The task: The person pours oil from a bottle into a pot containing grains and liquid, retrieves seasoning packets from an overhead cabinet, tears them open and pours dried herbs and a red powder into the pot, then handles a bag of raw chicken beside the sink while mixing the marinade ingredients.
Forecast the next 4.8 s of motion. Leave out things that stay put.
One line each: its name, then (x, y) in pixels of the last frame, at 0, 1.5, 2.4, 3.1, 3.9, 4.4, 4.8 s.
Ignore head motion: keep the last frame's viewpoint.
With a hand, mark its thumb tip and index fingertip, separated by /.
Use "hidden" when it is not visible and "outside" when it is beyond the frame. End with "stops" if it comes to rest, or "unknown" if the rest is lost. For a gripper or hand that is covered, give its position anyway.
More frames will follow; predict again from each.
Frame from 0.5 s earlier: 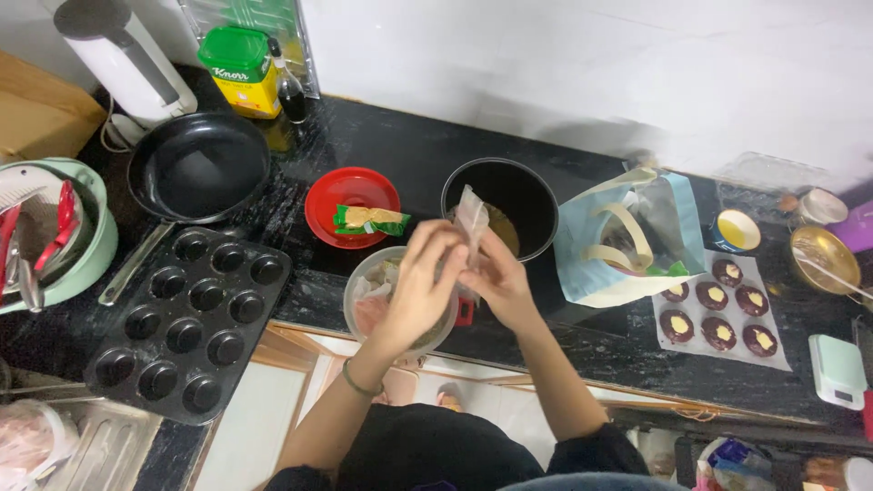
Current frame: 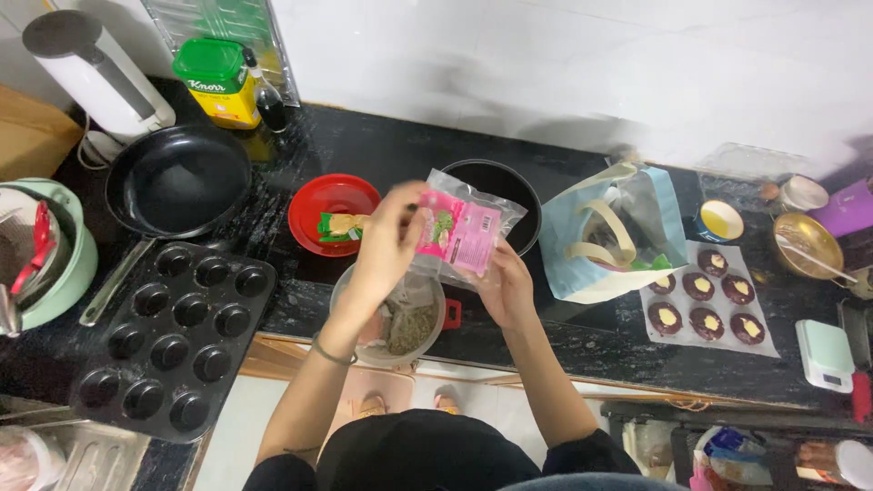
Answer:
pink-labelled clear plastic packet: (461, 229) (489, 165) (481, 170) (486, 162) (475, 164) (467, 172) (467, 168)
left hand: (424, 212)/(409, 187) (458, 167)/(458, 157) (467, 193)/(471, 172) (461, 185)/(454, 181) (461, 159)/(459, 155) (460, 170)/(457, 165) (461, 174)/(459, 156)
right hand: (493, 253)/(476, 226) (518, 166)/(512, 156) (497, 161)/(487, 146) (501, 148)/(509, 137) (495, 160)/(488, 161) (495, 163)/(493, 154) (494, 183)/(495, 165)

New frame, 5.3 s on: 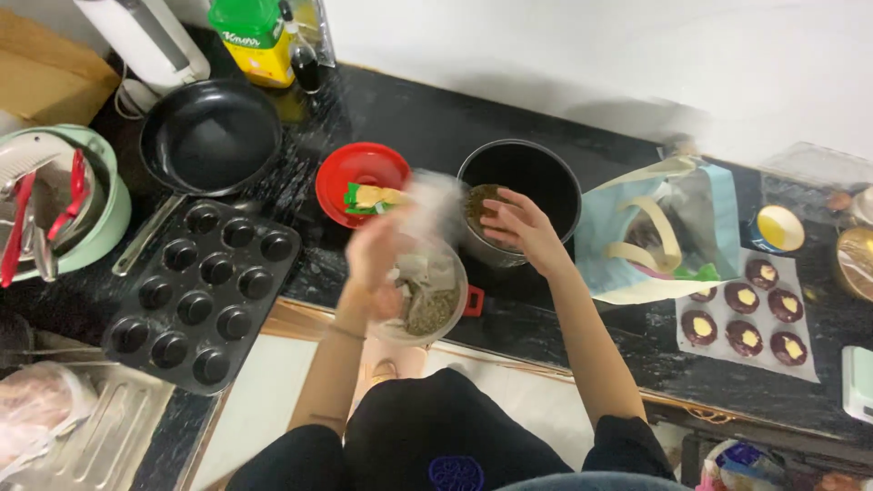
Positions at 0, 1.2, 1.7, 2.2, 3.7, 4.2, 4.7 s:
pink-labelled clear plastic packet: (428, 209) (339, 260) stops
small white plastic bag: (432, 273) (407, 282) (366, 283) (511, 288) (550, 296) (546, 296) (542, 296)
left hand: (411, 247)/(424, 222) (403, 299)/(395, 275) (345, 272)/(352, 266) (410, 302)/(407, 296) (528, 324)/(519, 316) (532, 311)/(527, 301) (538, 308)/(529, 305)
right hand: (501, 213)/(495, 194) (425, 291)/(417, 281) (394, 303)/(397, 288) (501, 271)/(506, 262) (586, 292)/(593, 271) (541, 315)/(538, 310) (547, 312)/(541, 309)

